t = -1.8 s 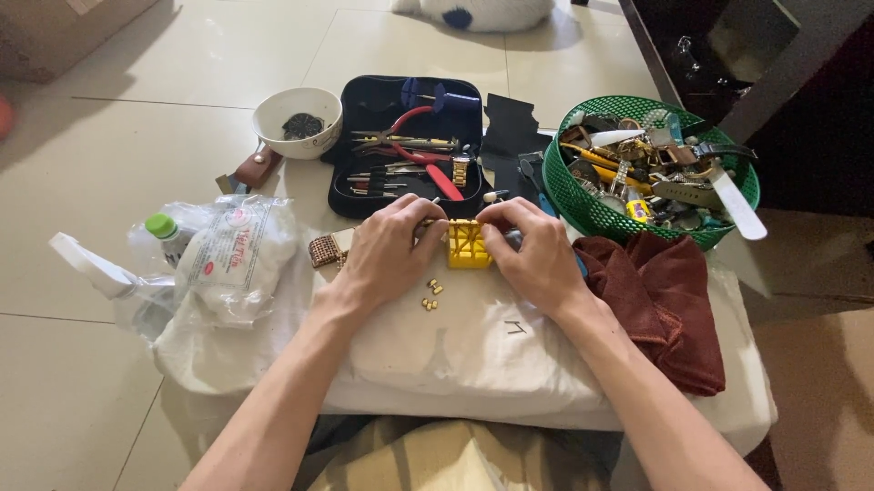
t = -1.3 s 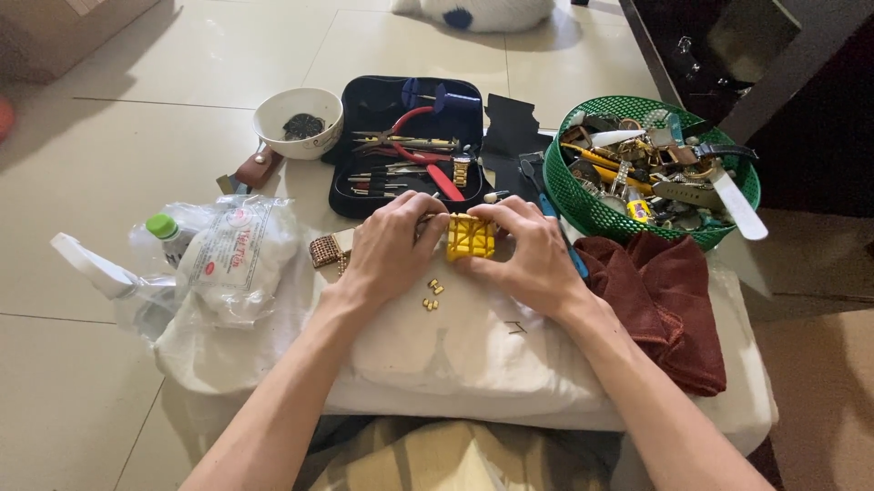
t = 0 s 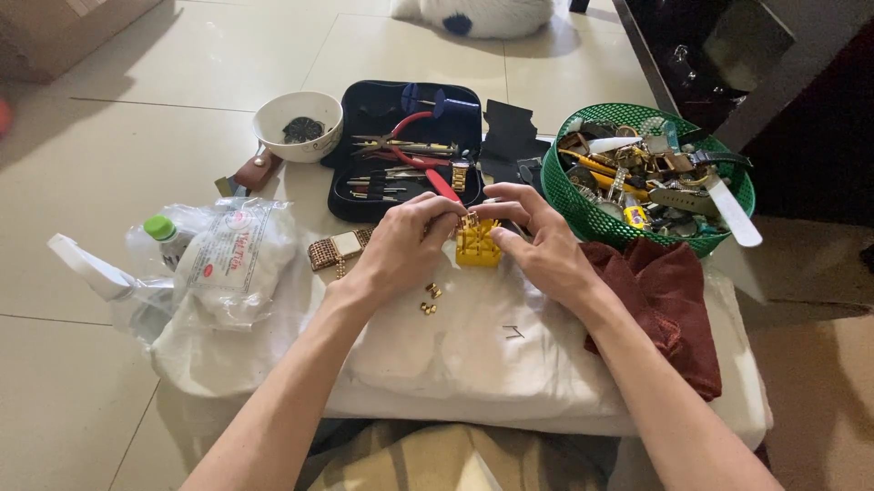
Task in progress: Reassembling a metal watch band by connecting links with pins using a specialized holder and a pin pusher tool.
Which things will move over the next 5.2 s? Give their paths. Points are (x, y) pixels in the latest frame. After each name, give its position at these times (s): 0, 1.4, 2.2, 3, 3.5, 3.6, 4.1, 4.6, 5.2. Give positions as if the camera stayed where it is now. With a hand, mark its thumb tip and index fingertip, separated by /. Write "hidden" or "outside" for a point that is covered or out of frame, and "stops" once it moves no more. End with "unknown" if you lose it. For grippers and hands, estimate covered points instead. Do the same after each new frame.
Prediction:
gold watch with round face: (462, 218) (472, 224) (471, 230) (468, 229) (460, 227) (446, 232) (447, 231) (441, 228) (436, 227)
left hand: (453, 218)/(470, 214) (463, 233)/(466, 219) (462, 237)/(464, 223) (472, 249)/(470, 217) (459, 231)/(453, 215) (453, 233)/(443, 222) (414, 218)/(441, 210) (404, 217)/(438, 198) (393, 212)/(398, 148)
right hand: (494, 239)/(481, 185) (488, 241)/(490, 202) (490, 232)/(493, 206) (495, 229)/(498, 208) (486, 232)/(489, 212) (483, 231)/(486, 210) (488, 226)/(488, 207) (486, 223)/(477, 202) (472, 224)/(463, 207)

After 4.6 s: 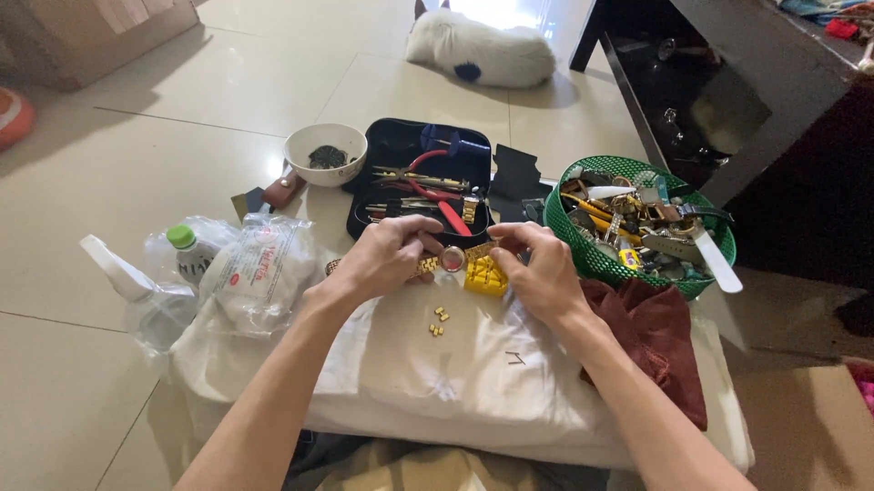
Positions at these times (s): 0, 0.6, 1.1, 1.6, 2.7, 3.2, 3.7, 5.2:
gold watch with round face: (452, 258) (447, 257) (448, 255) (445, 261) (448, 297) stops
yellow watch band holder block: (486, 276) (482, 276) (488, 271) (530, 247) hidden (538, 253) stops
thin metal pin punch: hidden (421, 216) (430, 286) hidden (430, 319) stops
left hand: (420, 245)/(452, 230) (412, 239)/(421, 183) (429, 292)/(432, 281) (452, 279)/(456, 252) (453, 203)/(451, 191) (446, 172)/(438, 173) (451, 172)/(432, 176) (448, 164)/(435, 129)
right hand: (494, 256)/(487, 237) (481, 256)/(474, 240) (480, 298)/(480, 222) (540, 267)/(528, 241) (501, 220)/(499, 210) (499, 179)/(496, 165) (484, 165)/(485, 151) (473, 152)/(473, 145)

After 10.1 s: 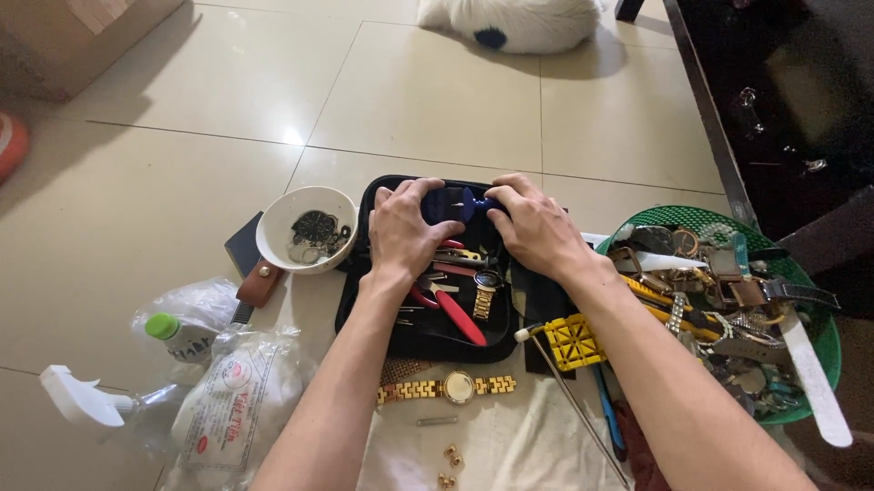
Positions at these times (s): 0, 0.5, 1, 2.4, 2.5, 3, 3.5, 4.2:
left hand: (461, 228)/(441, 184) (463, 228)/(443, 183) (461, 228)/(443, 184) (461, 229)/(444, 186) (460, 230)/(444, 186) (461, 229)/(445, 184) (456, 228)/(430, 186) (456, 232)/(419, 199)

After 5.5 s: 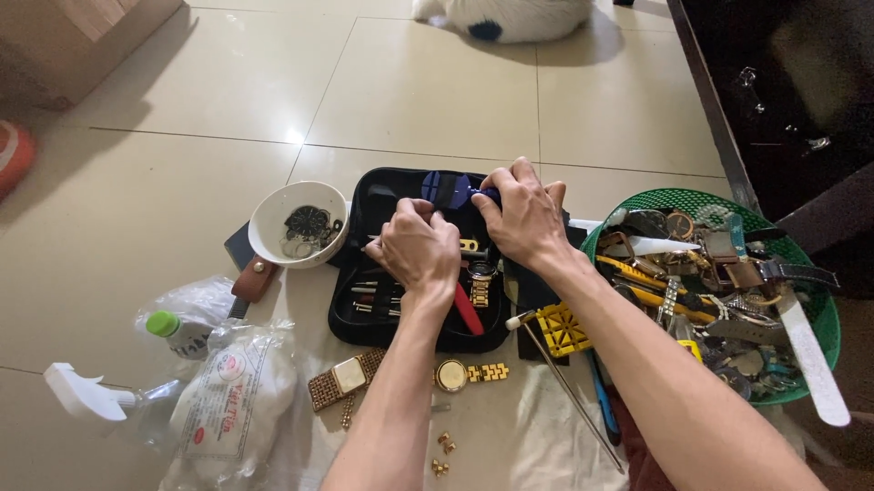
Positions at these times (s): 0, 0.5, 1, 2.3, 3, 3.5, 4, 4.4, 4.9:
gold watch with round face: (451, 375) (451, 375) (451, 375) (451, 375) (459, 375) (469, 376) (426, 387) (445, 394) (468, 426)
blue pin pusher tool: (457, 191) (462, 189) (471, 192) (500, 338) (522, 370) (536, 372) (534, 361) (534, 353) (526, 379)
left hand: (437, 218)/(429, 211) (438, 214)/(434, 208) (439, 217)/(437, 210) (438, 321)/(446, 315) (479, 383)/(469, 363) (478, 384)/(468, 363) (448, 365)/(454, 347) (476, 347)/(472, 328) (507, 391)/(513, 366)
right hand: (476, 197)/(482, 191) (482, 198)/(483, 189) (493, 199)/(490, 190) (520, 355)/(521, 337) (544, 388)/(543, 369) (562, 396)/(558, 374) (561, 384)/(557, 365) (559, 378)/(558, 352) (536, 391)/(536, 357)

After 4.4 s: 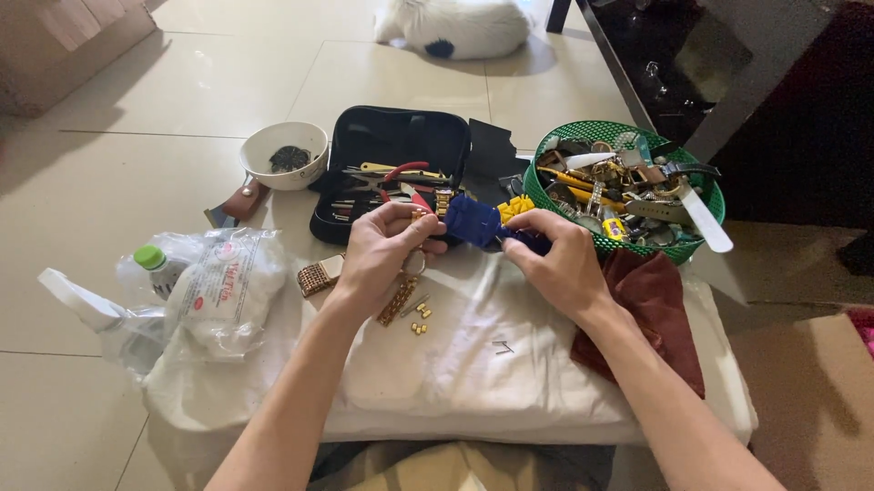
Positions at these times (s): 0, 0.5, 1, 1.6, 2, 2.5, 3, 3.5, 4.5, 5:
gold watch with round face: (412, 262) (431, 267) (442, 260) stops
blue pin pusher tool: (485, 228) (477, 233) (473, 228) (468, 230) stops
left hand: (435, 218)/(432, 211) (461, 232)/(466, 220) (452, 215)/(458, 179) (445, 214)/(444, 191) (445, 213)/(433, 193) (440, 220)/(430, 197) (437, 221)/(431, 195) (438, 221)/(434, 191) stops
right hand: (506, 243)/(504, 225) (487, 247)/(485, 222) (485, 244)/(484, 223) (481, 238)/(476, 220) (482, 236)/(479, 218) (480, 247)/(482, 220) (485, 239)/(485, 243) (483, 240)/(480, 241) (484, 238)/(485, 243) (484, 249)/(486, 232)

